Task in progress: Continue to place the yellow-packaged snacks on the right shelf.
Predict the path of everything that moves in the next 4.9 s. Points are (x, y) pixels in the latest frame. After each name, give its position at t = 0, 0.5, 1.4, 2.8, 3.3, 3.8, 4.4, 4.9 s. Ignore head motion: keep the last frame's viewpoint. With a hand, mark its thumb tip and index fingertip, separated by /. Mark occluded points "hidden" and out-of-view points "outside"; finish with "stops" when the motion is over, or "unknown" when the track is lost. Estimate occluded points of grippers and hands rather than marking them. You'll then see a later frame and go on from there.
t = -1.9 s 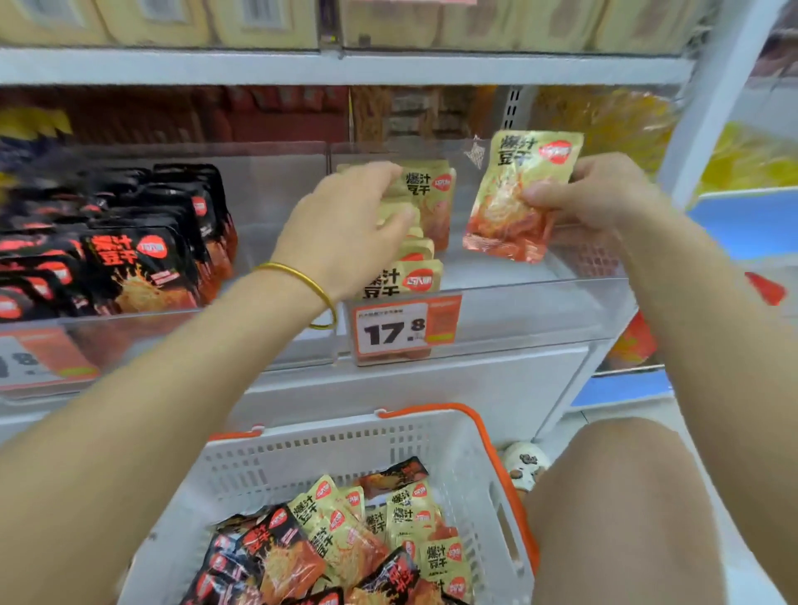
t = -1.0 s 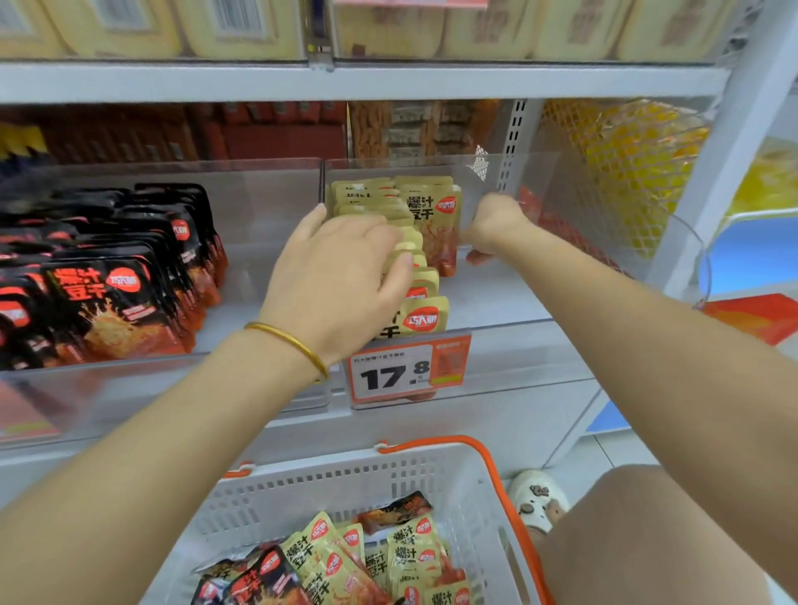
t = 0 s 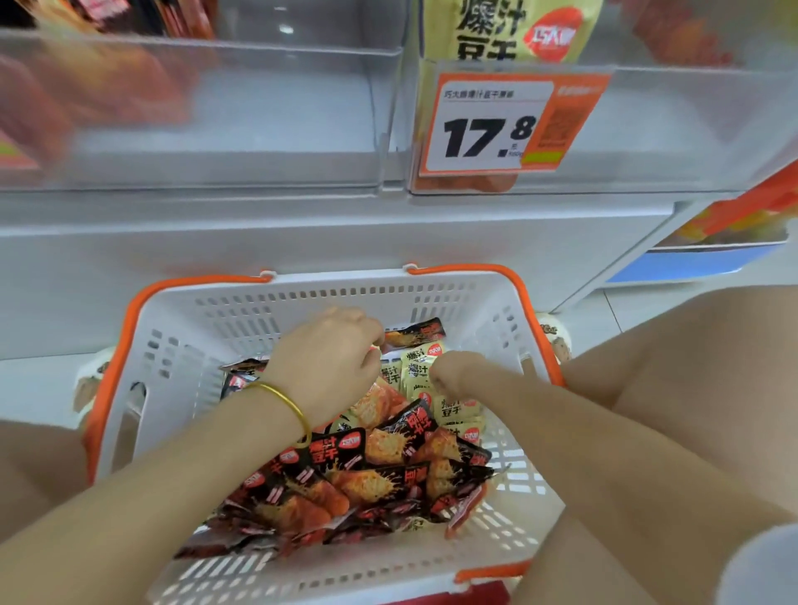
yellow dried tofu snack packet: (421, 372) (432, 357) outside hidden hidden outside stops
yellow dried tofu snack packet: hidden hidden (425, 370) (425, 370) (407, 374) (413, 343) (692, 16) outside
left hand: (377, 334)/(387, 332) (421, 358)/(406, 348) outside (389, 357)/(394, 345) (376, 359)/(379, 348) (401, 359)/(395, 351) outside outside
right hand: (459, 385)/(455, 391) (433, 321)/(439, 312) (534, 32)/(554, 19) (447, 383)/(435, 375) (436, 377)/(433, 382) (444, 319)/(444, 301) (734, 19)/(661, 26) outside

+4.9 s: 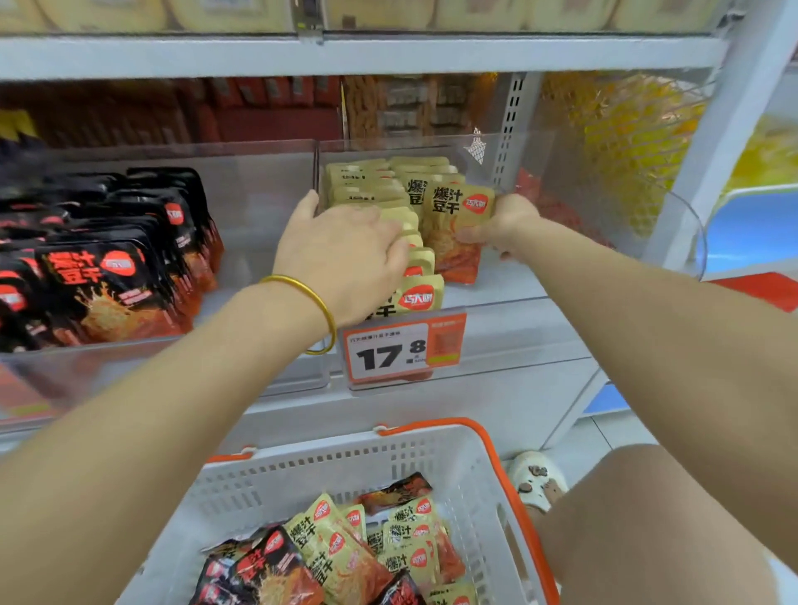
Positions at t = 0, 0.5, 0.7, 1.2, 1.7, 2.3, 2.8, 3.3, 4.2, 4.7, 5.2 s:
yellow dried tofu snack packet: (456, 231) (438, 216) (435, 216) (435, 216) (435, 216) (435, 216) (435, 216) (435, 216) hidden hidden hidden
yellow dried tofu snack packet: (415, 564) (415, 564) (415, 564) (415, 564) (412, 569) (394, 538) (439, 360) (456, 240) (432, 224) stops
left hand: (404, 232)/(396, 233) (404, 230)/(401, 228) (396, 216)/(394, 210) (342, 523)/(349, 521) (344, 516)/(352, 508) (373, 530)/(374, 499) (406, 336)/(408, 321) (402, 244)/(393, 244) (355, 438)/(367, 420) (341, 513)/(347, 515) (353, 519)/(365, 506)
right hand: (450, 235)/(469, 224) (439, 230)/(463, 222) (459, 220)/(487, 199) (417, 539)/(427, 550) (445, 595)/(444, 578) (396, 508)/(401, 499) (457, 368)/(445, 347) (448, 246)/(469, 235) (403, 401)/(422, 396) (457, 554)/(442, 532) (463, 591)/(443, 559)

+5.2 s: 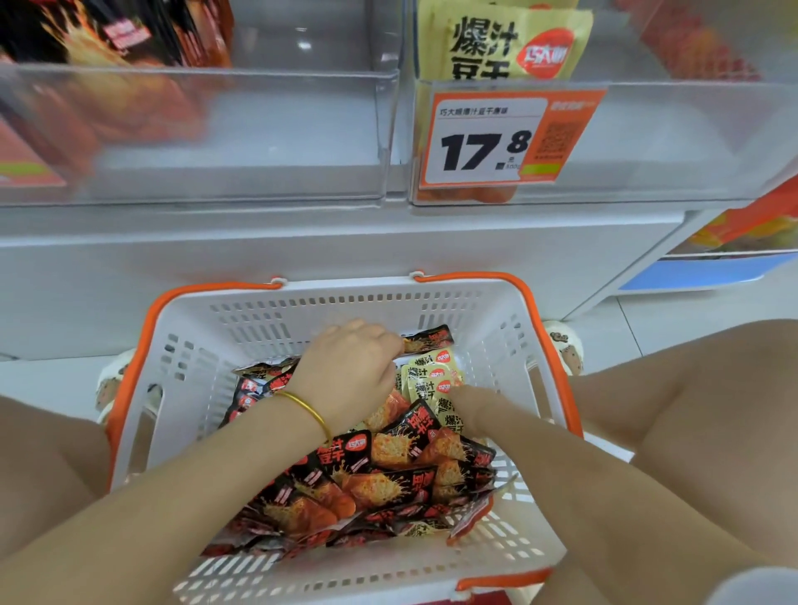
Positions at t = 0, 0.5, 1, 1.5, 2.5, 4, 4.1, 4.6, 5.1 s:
yellow dried tofu snack packet: (449, 412) (457, 376) (542, 259) outside outside outside outside hidden hidden
yellow dried tofu snack packet: hidden (463, 420) (463, 420) (463, 420) (463, 420) (594, 183) outside (562, 17) outside
left hand: (396, 348)/(405, 340) (402, 347)/(406, 331) (503, 237)/(512, 207) outside (471, 208)/(468, 200) (566, 142)/(551, 137) outside outside outside
right hand: (474, 424)/(457, 400) (460, 348)/(455, 346) (537, 258)/(497, 235) (565, 19)/outside (507, 247)/(514, 246) (609, 198)/(555, 155) outside (539, 41)/(567, 41) (543, 38)/(574, 32)

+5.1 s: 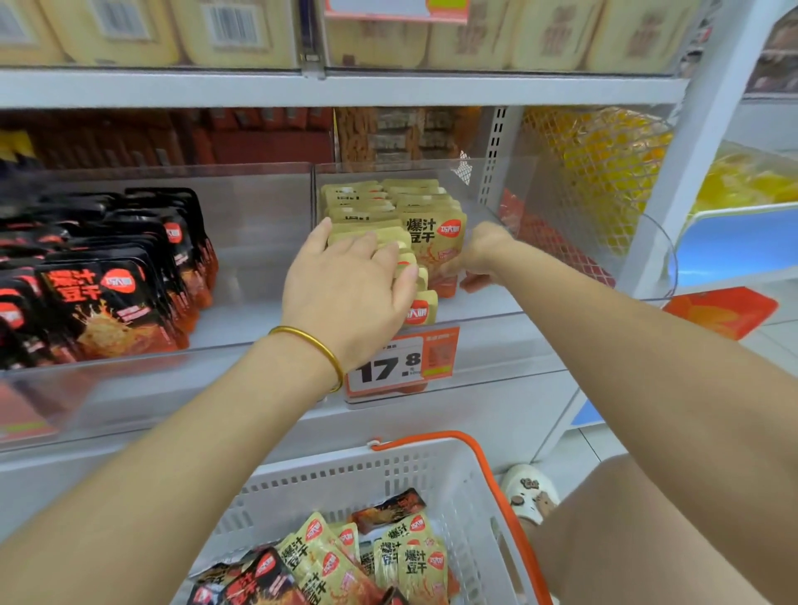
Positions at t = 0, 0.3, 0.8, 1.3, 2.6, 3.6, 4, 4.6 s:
yellow dried tofu snack packet: (424, 571) (424, 571) (424, 571) (410, 557) (435, 253) hidden hidden (431, 269)
yellow dried tofu snack packet: hidden hidden hidden hidden (402, 561) (402, 561) (390, 563) (395, 517)
left hand: (413, 261)/(393, 246) (375, 377)/(375, 360) (333, 525)/(329, 532) (341, 519)/(342, 508) (422, 253)/(404, 228) (331, 532)/(331, 532) (327, 521)/(336, 505) (383, 511)/(385, 482)
right hand: (434, 270)/(455, 263) (440, 333)/(455, 326) (426, 577)/(417, 537) (400, 544)/(405, 520) (426, 275)/(447, 262) (411, 560)/(410, 529) (410, 561)/(403, 545) (402, 494)/(405, 471)

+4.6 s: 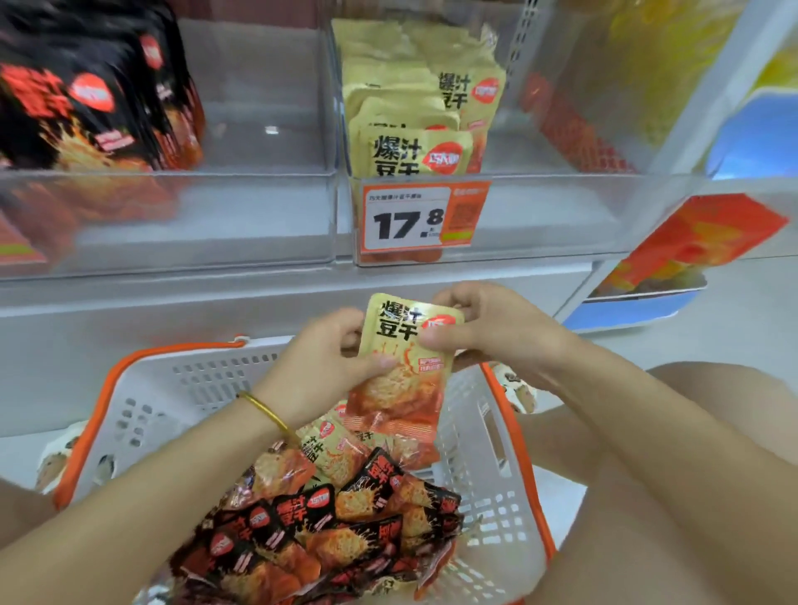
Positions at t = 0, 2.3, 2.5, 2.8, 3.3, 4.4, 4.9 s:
yellow dried tofu snack packet: (405, 368) hidden hidden (467, 106) (467, 106) hidden hidden
yellow dried tofu snack packet: hidden (397, 412) (393, 411) (364, 375) (427, 333) (480, 110) (480, 110)
right hand: (414, 348)/(416, 330) (385, 430)/(409, 417) (382, 430)/(411, 416) (355, 401)/(383, 384) (424, 321)/(411, 293) (486, 119)/(532, 83) (399, 413)/(397, 401)

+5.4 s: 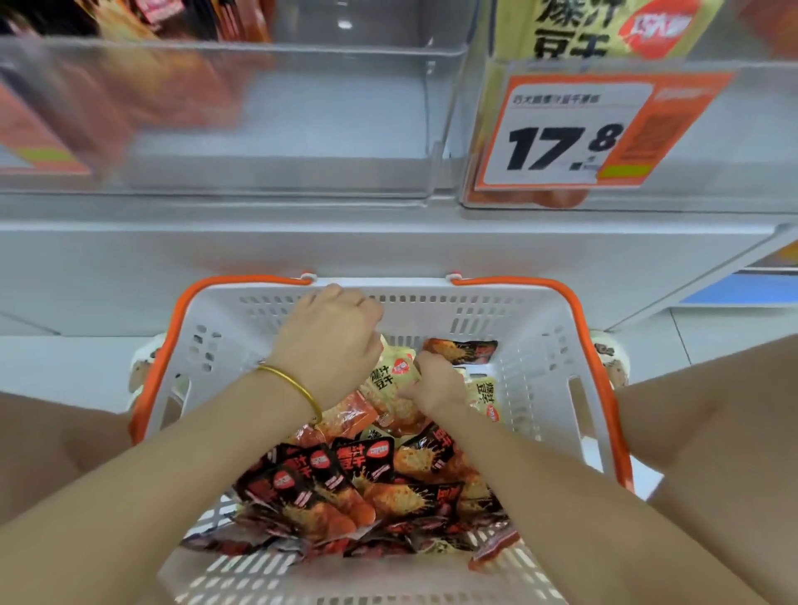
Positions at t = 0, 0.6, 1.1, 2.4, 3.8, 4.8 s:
yellow dried tofu snack packet: (393, 384) (595, 324) outside outside outside hidden
yellow dried tofu snack packet: (438, 386) (438, 386) (438, 386) (438, 386) outside (638, 28)
left hand: (375, 323)/(374, 318) (544, 280)/(504, 237) outside (392, 338)/(392, 332) outside (692, 2)/outside
right hand: (397, 390)/(416, 381) (563, 322)/(526, 274) outside (453, 381)/(451, 365) outside (653, 53)/(689, 31)

